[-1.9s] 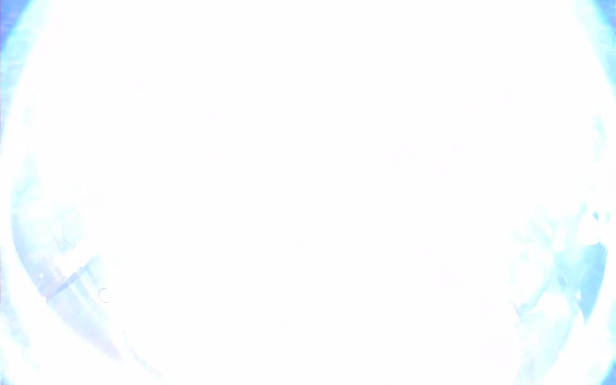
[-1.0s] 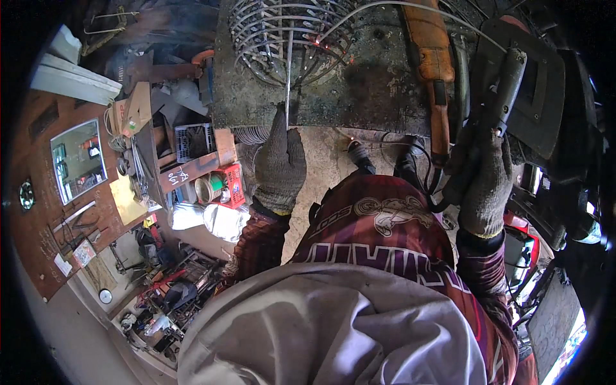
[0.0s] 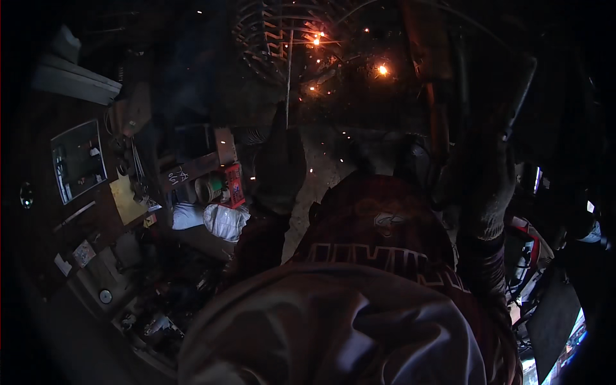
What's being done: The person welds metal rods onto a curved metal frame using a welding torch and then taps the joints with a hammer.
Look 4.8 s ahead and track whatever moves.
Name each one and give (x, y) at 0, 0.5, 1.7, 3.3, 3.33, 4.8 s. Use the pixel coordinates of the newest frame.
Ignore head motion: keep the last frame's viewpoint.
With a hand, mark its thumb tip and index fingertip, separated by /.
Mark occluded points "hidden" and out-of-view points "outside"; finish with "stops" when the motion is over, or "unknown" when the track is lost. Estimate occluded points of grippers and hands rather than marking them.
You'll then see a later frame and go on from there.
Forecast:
welding electrode holder with bent electrode: (513, 104) (504, 99) (512, 105) (509, 104) (512, 107) (523, 119)
left hand: (293, 133)/(283, 105) (294, 133)/(280, 105) (291, 137)/(280, 109) (293, 139)/(286, 114) (295, 137)/(287, 112) (294, 142)/(286, 121)
right hand: (500, 136)/(478, 125) (487, 129)/(472, 122) (475, 147)/(476, 129) (484, 145)/(480, 129) (488, 143)/(478, 127) (484, 159)/(494, 140)

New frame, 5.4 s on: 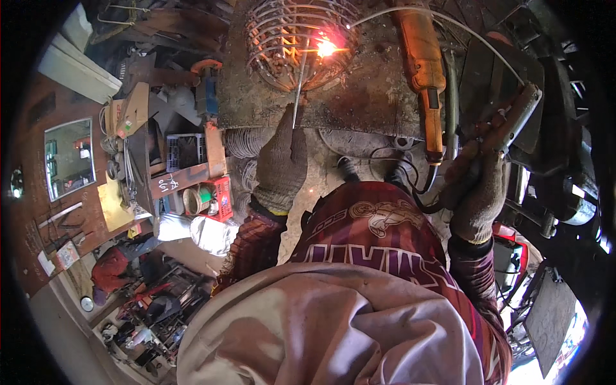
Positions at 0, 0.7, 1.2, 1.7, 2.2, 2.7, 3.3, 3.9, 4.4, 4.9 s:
welding electrode holder with bent electrode: (506, 127) (290, 118) (203, 210) (212, 189) (194, 148) (199, 121) (203, 114) (204, 112) (186, 116) (163, 129)
curved metal rod: (300, 82) (292, 135) (255, 120) (253, 126) (237, 95) (241, 82) (246, 77) (248, 78) (233, 68) (209, 69)
metal-handled hammer: (451, 91) (451, 91) (451, 91) (448, 76) (459, 77) (387, 89) (373, 97) (374, 95) (374, 103) (380, 113)
left hand: (300, 133)/(291, 105) (297, 194)/(295, 172) (288, 212)/(280, 189) (284, 221)/(271, 194) (252, 188)/(247, 165) (242, 165)/(241, 137) (241, 158)/(240, 134) (239, 158)/(243, 131) (230, 154)/(229, 129) (219, 168)/(209, 136)
right hand: (496, 151)/(476, 134) (286, 198)/(303, 138) (258, 223)/(251, 189) (446, 101)/(460, 95) (445, 121)/(444, 109) (383, 131)/(398, 117) (379, 139)/(392, 124) (382, 137)/(391, 123) (377, 148)/(387, 130) (378, 170)/(385, 144)

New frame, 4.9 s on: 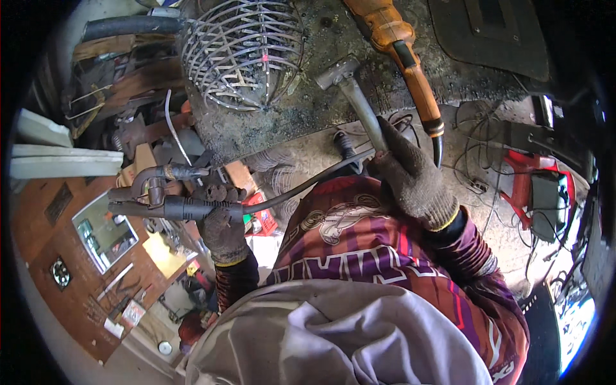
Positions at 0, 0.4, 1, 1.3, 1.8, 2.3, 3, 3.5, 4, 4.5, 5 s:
welding electrode holder with bent electrode: (159, 200) (162, 215) (175, 219) (176, 216) (178, 217) (177, 214) (166, 217) (145, 199) (167, 166) (159, 196) (175, 201)
curved metal rod: (172, 128) (169, 141) (183, 144) (183, 138) (182, 137) (184, 134) (169, 138) (147, 119) (181, 110) (178, 133) (196, 145)
metal-handled hammer: (354, 96) (324, 124) (314, 99) (315, 84) (315, 107) (317, 86) (353, 44) (330, 51) (345, 78) stops
left hand: (223, 213)/(203, 186) (230, 224)/(211, 200) (246, 227)/(226, 201) (249, 225)/(227, 200) (251, 226)/(230, 201) (250, 221)/(229, 200) (242, 223)/(217, 197) (208, 211)/(196, 182) (226, 196)/(221, 176) (221, 211)/(221, 196) (230, 223)/(224, 203)
right hand: (380, 159)/(380, 125) (395, 157)/(380, 128) (384, 110)/(356, 87) (387, 106)/(354, 83) (386, 107)/(361, 78) (382, 113)/(361, 81) (411, 122)/(404, 88) (367, 112)/(365, 91) (221, 226)/(229, 194) (223, 226)/(215, 199) (219, 211)/(178, 196)

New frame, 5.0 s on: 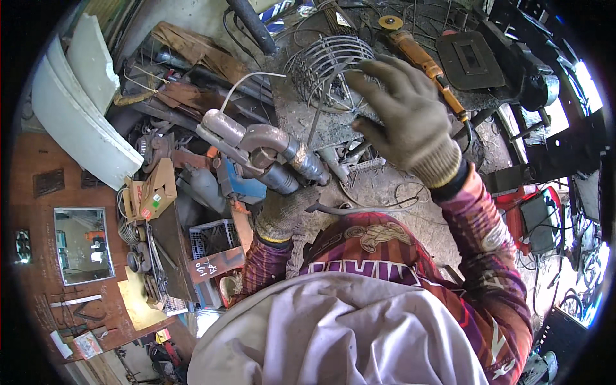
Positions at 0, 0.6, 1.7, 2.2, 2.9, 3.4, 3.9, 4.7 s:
welding electrode holder with bent electrode: (258, 156) (267, 172) (233, 203) (228, 166) (239, 134) (256, 122) (269, 119) (231, 124)
curved metal rod: (322, 99) (325, 106) (364, 110) (351, 88) (339, 94) (345, 95) (348, 92) (296, 147)
left hand: (315, 191)/(313, 170) (323, 206)/(320, 184) (260, 201)/(261, 195) (265, 176)/(269, 171) (270, 155)/(272, 143) (282, 143)/(287, 133) (290, 138)/(296, 127) (262, 143)/(270, 133)
right hand: (365, 118)/(362, 79) (315, 161)/(303, 162) (369, 154)/(361, 154) (378, 127)/(382, 118) (355, 123)/(357, 108) (363, 129)/(361, 108) (373, 123)/(367, 102) (369, 117)/(380, 103)

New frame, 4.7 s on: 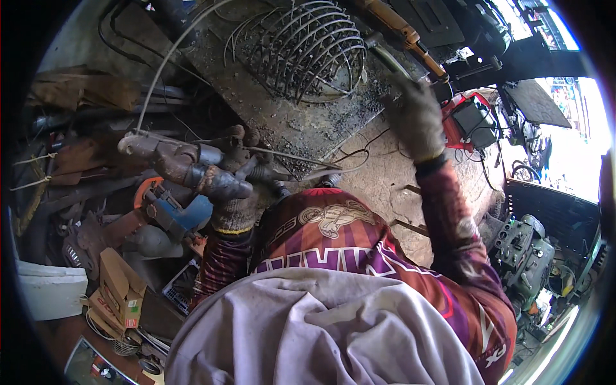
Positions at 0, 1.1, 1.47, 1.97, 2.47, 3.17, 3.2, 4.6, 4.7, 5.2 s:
welding electrode holder with bent electrode: (183, 164) (163, 170) (147, 149) (142, 139) (140, 133) (138, 130) (139, 129) (134, 138) (138, 141) (172, 182)
curved metal rod: (294, 157) (263, 166) (246, 168) (237, 163) (235, 159) (234, 155) (236, 155) (236, 158) (243, 160) (300, 178)
metal-handled hammer: (387, 58) (370, 95) (284, 119) (282, 119) (273, 121) (271, 128) (272, 128) (380, 106) (407, 93) (399, 68)
left hand: (245, 171)/(244, 151) (214, 167)/(212, 140) (193, 154)/(196, 130) (183, 139)/(190, 118) (182, 131)/(191, 112) (180, 127)/(193, 114) (180, 127)/(192, 114) (181, 133)/(187, 125) (182, 133)/(189, 125) (256, 165)/(256, 158)
right hand: (382, 101)/(391, 84) (366, 134)/(365, 126) (290, 160)/(296, 156) (279, 166)/(288, 148) (277, 167)/(290, 145) (287, 178)/(292, 162) (287, 177)/(292, 161) (367, 142)/(368, 139) (394, 118)/(393, 122) (398, 87)/(412, 72)

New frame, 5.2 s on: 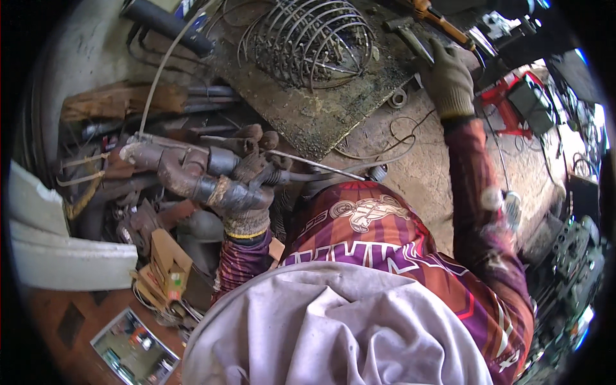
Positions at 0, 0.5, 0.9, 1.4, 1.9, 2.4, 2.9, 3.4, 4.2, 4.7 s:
welding electrode holder with bent electrode: (193, 171) (228, 154) (219, 160) (231, 164) (235, 165) (236, 163) (216, 176) (217, 205) (218, 209) (235, 209)
curved metal rod: (313, 164) (361, 108) (370, 59) (354, 53) (345, 42) (341, 48) stops
left hand: (266, 153)/(268, 147) (299, 157)/(298, 153) (283, 161)/(286, 146) (278, 166)/(282, 147) (283, 164)/(287, 139) (282, 164)/(288, 134) (264, 174)/(268, 147) (251, 194)/(248, 181) (254, 198)/(246, 188) (266, 202)/(267, 184)
right hand: (417, 60)/(430, 42) (393, 146)/(387, 130) (421, 116)/(416, 102) (432, 71)/(411, 60) (405, 35)/(393, 29) (407, 41)/(385, 31) (401, 38)/(385, 34) (412, 41)/(396, 35) (400, 63)/(391, 55) (407, 49)/(394, 43)

